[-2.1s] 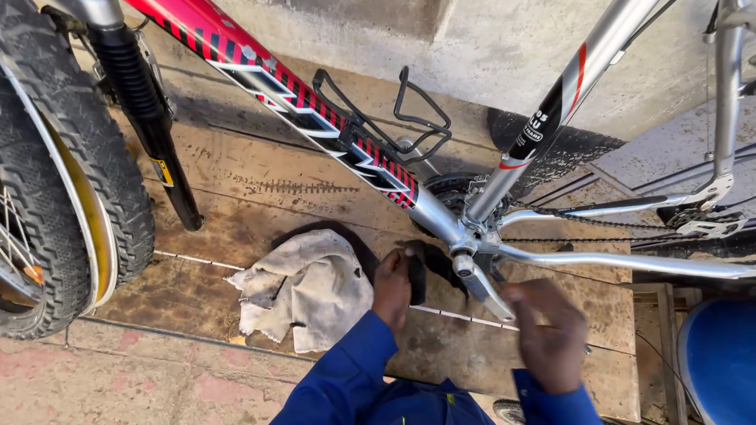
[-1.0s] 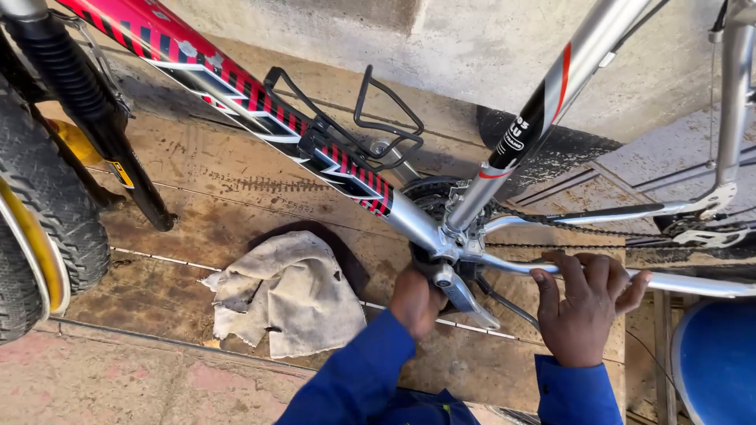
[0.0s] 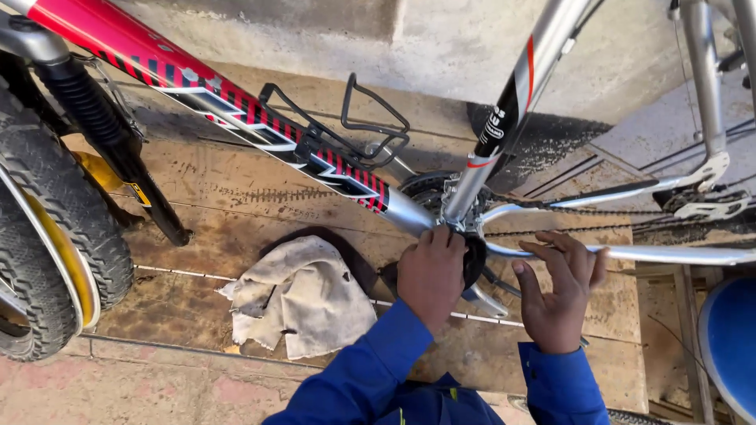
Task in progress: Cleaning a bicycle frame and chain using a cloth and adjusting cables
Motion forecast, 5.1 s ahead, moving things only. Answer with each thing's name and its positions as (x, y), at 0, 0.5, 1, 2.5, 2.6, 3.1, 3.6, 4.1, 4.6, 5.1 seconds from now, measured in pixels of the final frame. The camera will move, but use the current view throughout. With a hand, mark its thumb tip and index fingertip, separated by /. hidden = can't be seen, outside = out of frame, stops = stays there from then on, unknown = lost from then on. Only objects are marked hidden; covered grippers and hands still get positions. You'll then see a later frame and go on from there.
dark cleaning cloth: (467, 256) (578, 302) (458, 262) (474, 208) (471, 199) (512, 169) (645, 21) (590, 82) (490, 166) (501, 266)
left hand: (463, 252)/(452, 253) (441, 276)/(450, 270) (445, 283)/(448, 265) (471, 205)/(464, 164) (460, 207)/(460, 168) (527, 157)/(505, 107) outside (597, 32)/(558, 20) (510, 158)/(490, 146) (502, 246)/(499, 235)
right hand: (514, 266)/(521, 257) (566, 293)/(580, 283) (450, 297)/(434, 253) (474, 210)/(476, 220) (475, 190)/(479, 200) (497, 178)/(521, 125) (582, 222)/(575, 226) (579, 222)/(575, 229) (577, 227)/(574, 235) (531, 308)/(516, 238)

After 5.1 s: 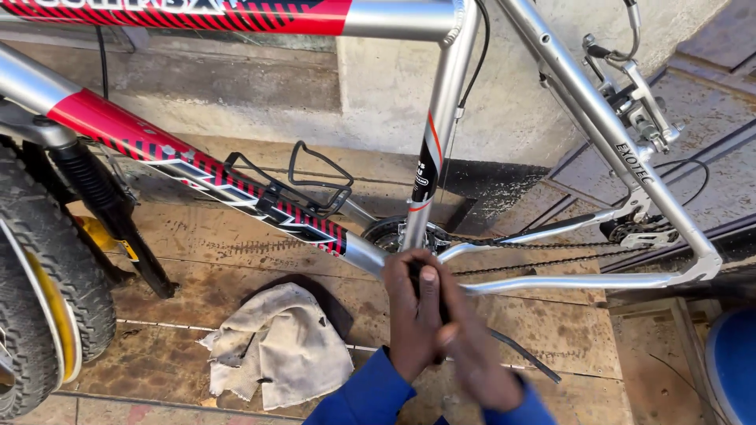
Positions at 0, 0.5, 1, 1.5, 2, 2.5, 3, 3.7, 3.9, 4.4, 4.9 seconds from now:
dark cleaning cloth: (428, 289) (383, 309) (455, 105) (447, 3) (389, 7) (426, 76) (505, 60) (402, 48) (395, 36) (391, 54) (362, 71)
left hand: (422, 271)/(428, 263) (366, 262)/(398, 267) (418, 279)/(429, 242) (402, 263)/(387, 246) (393, 268)/(388, 249) (395, 11)/outside outside outside outside outside outside
right hand: (448, 324)/(444, 265) (427, 343)/(412, 286) (441, 106)/(462, 61) (428, 51)/outside (408, 14)/outside (413, 37)/(436, 33) outside/(518, 26) (405, 67)/(404, 22) (408, 70)/(406, 3) (415, 38)/(418, 7) (393, 40)/(364, 6)

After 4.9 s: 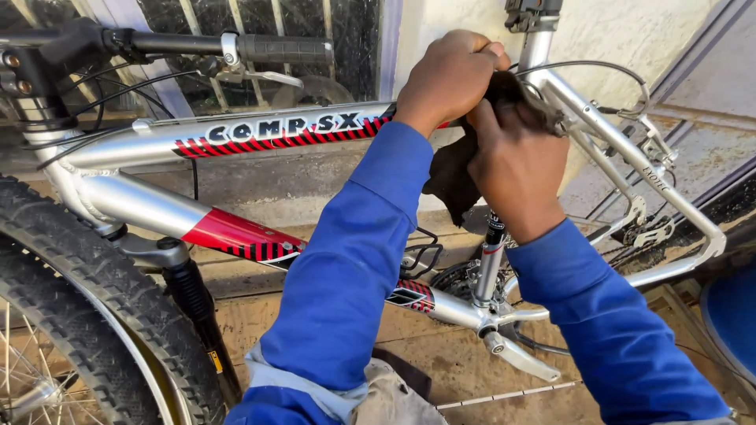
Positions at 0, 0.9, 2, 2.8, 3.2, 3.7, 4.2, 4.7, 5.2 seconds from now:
dark cleaning cloth: (470, 159) (503, 155) (507, 187) (487, 181) (500, 157) (492, 164) (495, 146) (531, 172) (514, 163)
left hand: (493, 54)/(501, 75) (506, 68)/(504, 79) (482, 76)/(477, 72) (484, 80)/(462, 63) (505, 74)/(472, 67) (482, 77)/(454, 56) (463, 81)/(461, 84) (503, 57)/(499, 68) (482, 136)/(479, 97)
right hand: (493, 134)/(472, 116) (513, 107)/(517, 93) (545, 118)/(518, 101) (504, 135)/(520, 92) (520, 120)/(515, 98) (537, 110)/(522, 92) (512, 138)/(534, 134) (555, 135)/(557, 155) (553, 105)/(543, 122)

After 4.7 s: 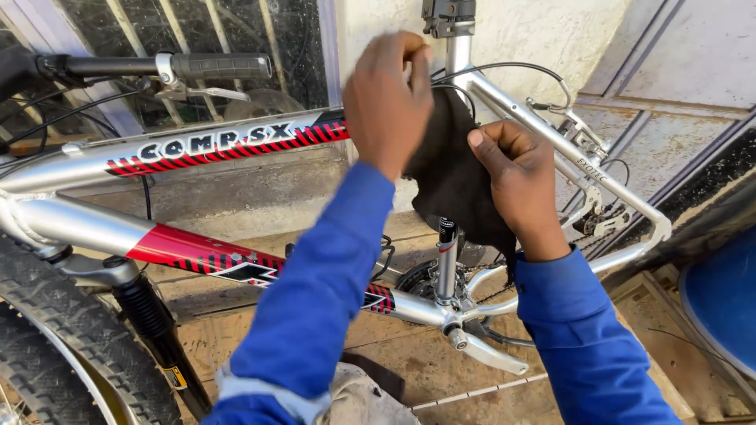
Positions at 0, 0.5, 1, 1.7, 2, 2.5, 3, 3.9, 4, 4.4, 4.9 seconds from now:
dark cleaning cloth: (455, 171) (448, 163) (472, 161) (423, 170) (457, 150) (393, 150) (424, 342) (523, 113) (413, 154) (361, 157) (177, 184)
left hand: (412, 63)/(410, 73) (416, 139)/(408, 101) (428, 160)/(431, 154) (389, 162)/(391, 168) (406, 180)/(404, 161) (351, 184)/(354, 173) (388, 161)/(402, 168) (329, 92)/(308, 123) (330, 91)/(307, 123) (304, 78)/(298, 95) (7, 94)/(32, 104)
right hand: (472, 134)/(477, 154) (477, 106)/(471, 123) (498, 103)/(492, 121) (447, 178)/(454, 187) (500, 172)/(502, 189) (396, 179)/(406, 187) (454, 316)/(464, 333) (446, 164)/(453, 162) (351, 161)/(344, 133) (329, 140)/(307, 111) (133, 172)/(108, 150)

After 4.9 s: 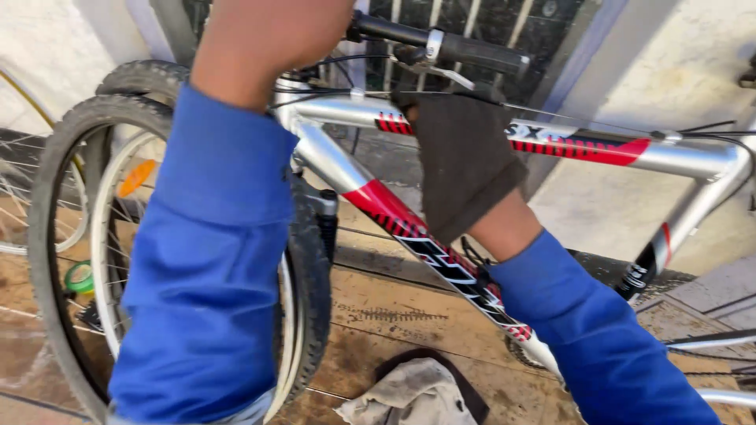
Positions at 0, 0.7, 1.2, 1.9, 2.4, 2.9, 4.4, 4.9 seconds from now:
dark cleaning cloth: (461, 159) (417, 171) (342, 173) (338, 177) (313, 158) (329, 157) (464, 192) (376, 276)
left hand: (379, 46)/(389, 58) (272, 132)/(252, 90) (271, 126)/(249, 115) (283, 103)/(266, 78) (266, 88)/(238, 65) (271, 74)/(239, 60) (247, 39)/(210, 19) (344, 201)/(354, 187)
right hand: (432, 138)/(420, 112) (347, 162)/(338, 142) (298, 179)/(290, 157) (304, 164)/(298, 126) (286, 136)/(289, 103) (312, 130)/(321, 121) (458, 170)/(447, 136) (346, 234)/(368, 201)

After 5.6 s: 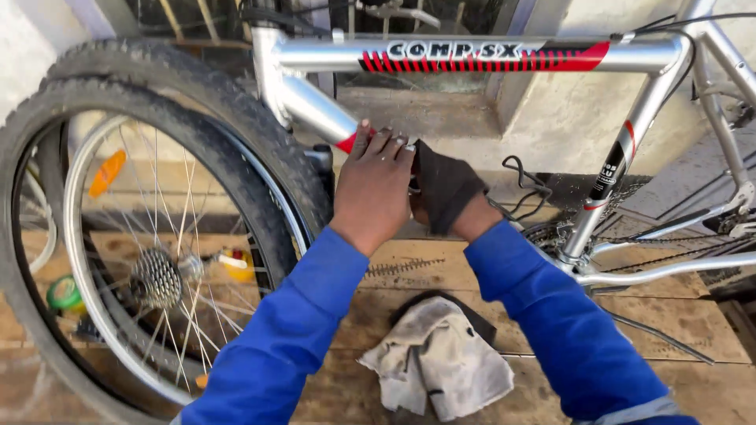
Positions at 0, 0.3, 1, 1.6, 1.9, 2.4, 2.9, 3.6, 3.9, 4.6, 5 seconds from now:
dark cleaning cloth: (446, 187) (460, 166) (445, 178) (413, 211) (505, 267) (556, 284) (643, 341) (645, 265) (654, 282) (635, 388) (635, 388)
left hand: (405, 186)/(409, 150) (430, 220)/(435, 173) (426, 191)/(433, 189) (395, 209)/(401, 194) (490, 270)/(482, 262) (552, 254)/(570, 296) (650, 309)/(620, 346) (610, 307)/(604, 294) (600, 312)/(593, 295) (569, 223)/(566, 202) (581, 266)/(588, 240)
right hand: (409, 200)/(409, 167) (427, 202)/(426, 183) (432, 203)/(447, 164) (581, 342)/(573, 353) (628, 376)/(619, 384) (617, 384)/(615, 397) (617, 337)/(605, 314) (603, 293)/(597, 290) (626, 309)/(617, 306) (630, 231)/(613, 234) (615, 269)/(624, 240)

